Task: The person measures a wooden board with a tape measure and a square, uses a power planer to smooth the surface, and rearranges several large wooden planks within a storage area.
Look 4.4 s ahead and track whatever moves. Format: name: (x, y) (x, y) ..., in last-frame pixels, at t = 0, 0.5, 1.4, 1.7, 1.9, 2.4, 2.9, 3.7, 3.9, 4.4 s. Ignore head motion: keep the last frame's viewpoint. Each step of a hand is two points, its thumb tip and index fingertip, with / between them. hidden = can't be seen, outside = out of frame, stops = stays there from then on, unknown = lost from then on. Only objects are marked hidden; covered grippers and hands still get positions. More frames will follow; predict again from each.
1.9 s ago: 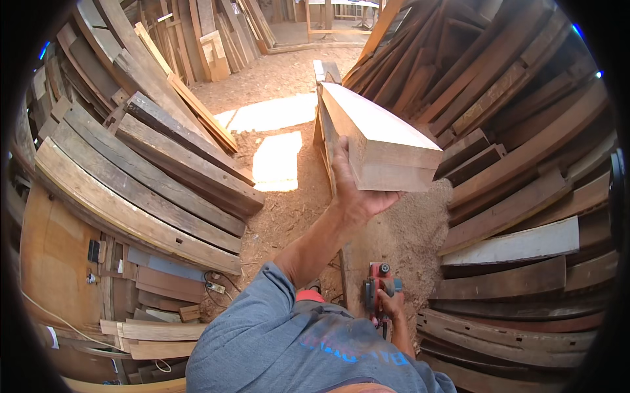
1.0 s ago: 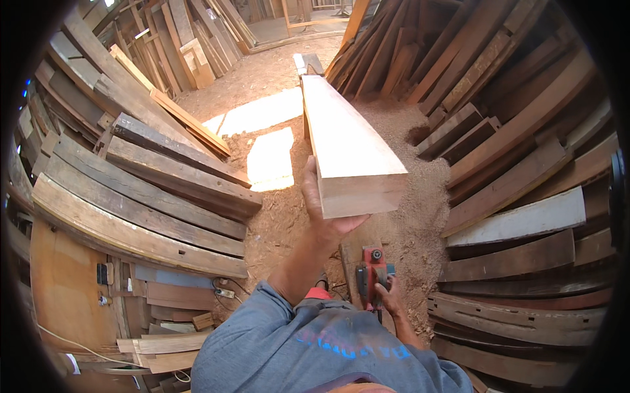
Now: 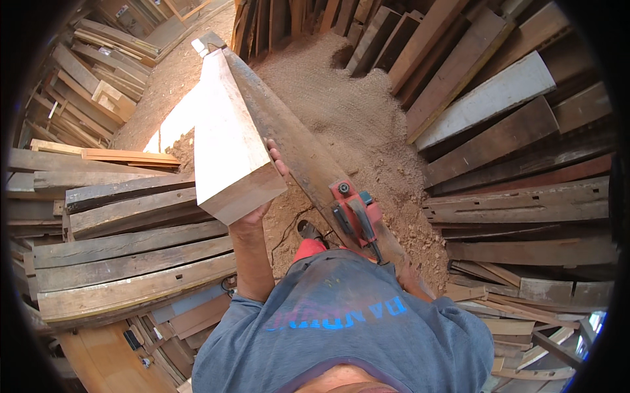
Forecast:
pale wooden board: (224, 126) (236, 120) (235, 139) (231, 146) (236, 144) (233, 142) (234, 138) (235, 138) (232, 127) (241, 73)
yellow tape measure: hidden hidden (308, 187) (318, 187) (312, 194) (386, 167) (314, 168) (321, 166) (349, 136) hidden
left hand: (210, 160)/(254, 136) (223, 156)/(257, 128) (230, 186)/(269, 157) (233, 192)/(267, 166) (231, 190)/(266, 164) (231, 192)/(262, 165) (245, 188)/(268, 167) (244, 188)/(264, 168) (217, 174)/(244, 142) (197, 104)/(244, 64)
right hand: (401, 270)/(414, 263) (409, 276)/(424, 270) (310, 195)/(290, 151) (320, 197)/(302, 150) (315, 202)/(293, 159) (390, 176)/(374, 164) (316, 182)/(304, 161) (323, 178)/(305, 155) (354, 139)/(340, 107) (399, 248)/(405, 234)

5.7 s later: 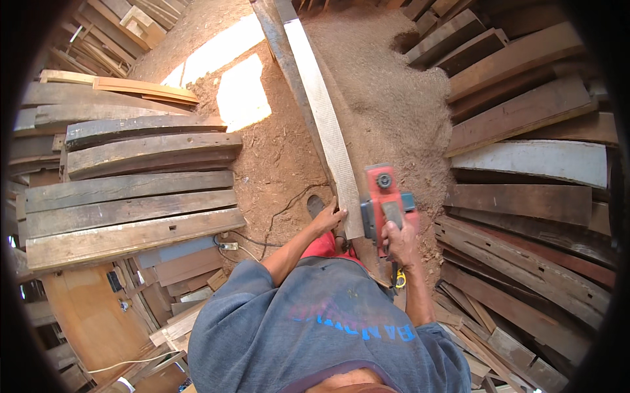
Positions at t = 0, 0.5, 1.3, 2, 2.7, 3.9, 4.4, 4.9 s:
pale wooden board: (325, 120) (315, 94) stops
red power planer: (388, 206) (334, 135) (355, 217) (344, 155) (337, 136) (355, 238) (331, 135) (345, 192)
planer power cord: (276, 218) (276, 218) (300, 248) (314, 241) (310, 233) (319, 266) (308, 223) (293, 221)
left hand: (345, 207)/(340, 199) (333, 208)/(345, 211) (358, 286)/(367, 278) (312, 247)/(308, 247) (303, 237)/(298, 237) (314, 265)/(311, 263) (296, 232)/(291, 232) (280, 212)/(266, 210)
right hand: (390, 221)/(386, 226) (335, 137)/(338, 149) (352, 229)/(353, 226) (339, 152)/(341, 164) (330, 131)/(333, 143) (354, 255)/(357, 247) (324, 124)/(329, 133) (342, 196)/(344, 199)

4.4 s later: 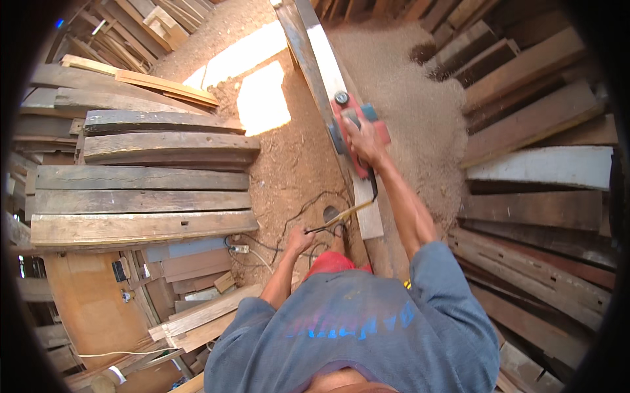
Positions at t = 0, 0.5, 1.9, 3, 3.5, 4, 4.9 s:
pale wooden board: (334, 84) (334, 84) (331, 70) (337, 99) (337, 99) (332, 114) (329, 109)
red power planer: (354, 130) (366, 188) (339, 101) (368, 165) (392, 227) (407, 253) (397, 249)
planer power cord: (323, 227) (308, 222) (348, 175) (297, 220) stops
left hand: (311, 233)/(306, 233) (297, 211)/(283, 208) (346, 180)/(348, 175) (354, 150)/(360, 134) (390, 194)/(386, 185) (366, 206)/(365, 179) (367, 186)/(362, 157)
right hand: (348, 122)/(352, 133) (361, 194)/(362, 198) (340, 103)/(342, 112) (362, 172)/(363, 165) (383, 233)/(383, 230) (394, 252)/(400, 246) (434, 285)/(437, 288)

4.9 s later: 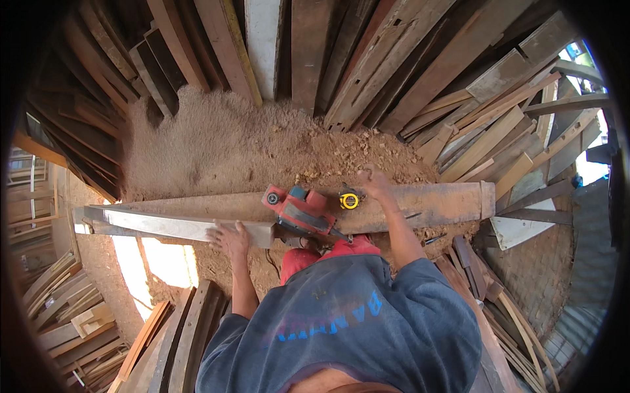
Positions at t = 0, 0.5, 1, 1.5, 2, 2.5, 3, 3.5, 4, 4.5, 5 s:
pale wooden board: (177, 228) (161, 242) (153, 255) (158, 251) (174, 238) (183, 227) (176, 220) (173, 257) (175, 276) (185, 277) (179, 272)
metal try square: hidden hidden (403, 144) (391, 160) (355, 143) (305, 118) (261, 161) (180, 236) (170, 313) (176, 309) (166, 301)
left hand: (239, 223)/(213, 220) (220, 243)/(198, 245) (215, 252)/(197, 254) (222, 251)/(200, 251) (244, 241)/(213, 243) (244, 240)/(240, 238) (243, 238)/(245, 229) (217, 306)/(224, 287) (239, 335)/(242, 309) (245, 332)/(247, 306) (245, 327)/(250, 303)
right hand: (360, 173)/(367, 168) (398, 157)/(407, 152) (397, 146)/(405, 140) (392, 168)/(391, 168) (364, 152)/(360, 157) (315, 147)/(319, 153) (295, 190)/(292, 181) (227, 232)/(221, 225) (181, 284)/(176, 284) (189, 278)/(184, 279) (176, 266)/(171, 270)

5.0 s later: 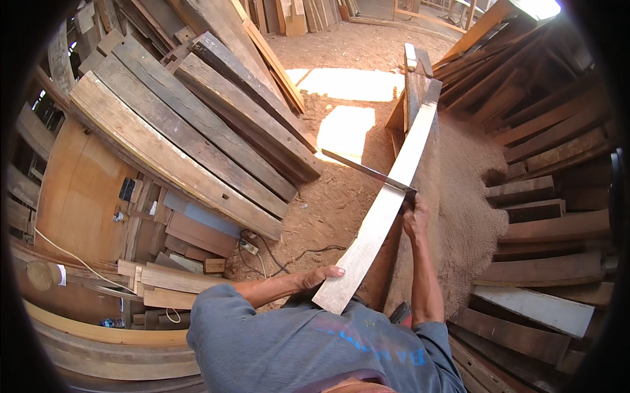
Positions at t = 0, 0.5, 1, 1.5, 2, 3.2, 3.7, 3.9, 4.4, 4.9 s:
pale wooden board: (393, 195) (393, 188) (395, 183) (409, 207) (414, 227) (408, 226) (411, 222) (411, 220) (414, 208) (413, 209)
red power planer: (402, 314) (402, 314) (402, 314) (402, 314) (402, 314) (405, 321) (404, 327) stops
metal try square: (384, 179) (390, 167) (456, 201) (445, 337) (397, 381) (402, 375) stops
left hand: (343, 271)/(356, 276) (341, 269)/(354, 274) (340, 267)/(354, 273) (370, 287)/(383, 280) (379, 295)/(380, 280) (384, 294)/(379, 293) (380, 290)/(377, 287) (379, 280)/(377, 278) (402, 248)/(400, 242) (399, 246)/(395, 245)
right hand: (408, 204)/(405, 195) (411, 194)/(408, 187) (450, 232)/(449, 231) (444, 340)/(440, 344) (375, 385)/(377, 385) (392, 332)/(396, 332) (390, 338)/(396, 336) (390, 336)/(395, 335) (392, 339)/(403, 342) (395, 332)/(405, 333)

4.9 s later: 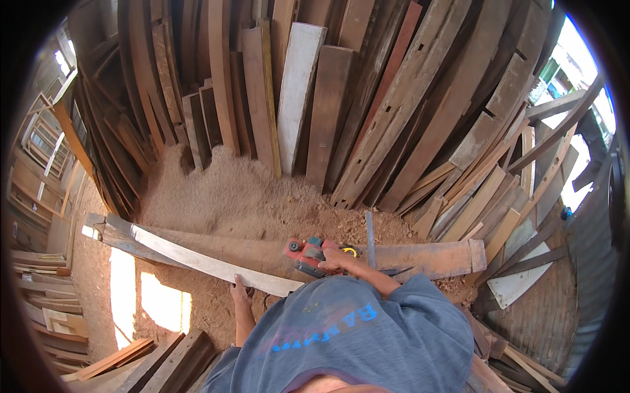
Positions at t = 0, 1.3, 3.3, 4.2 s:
pale wooden board: (202, 262) (197, 273) (148, 250) (148, 250)
wide brown wooden plank: (455, 113) (465, 98) (128, 339) (142, 392)
left hand: (237, 273)/(239, 274) (249, 305)/(248, 317) (139, 323)/(139, 294) unknown
right hand: (320, 265)/(324, 251) (459, 88)/(476, 97) (340, 232)/(327, 213) (178, 280)/(160, 266)

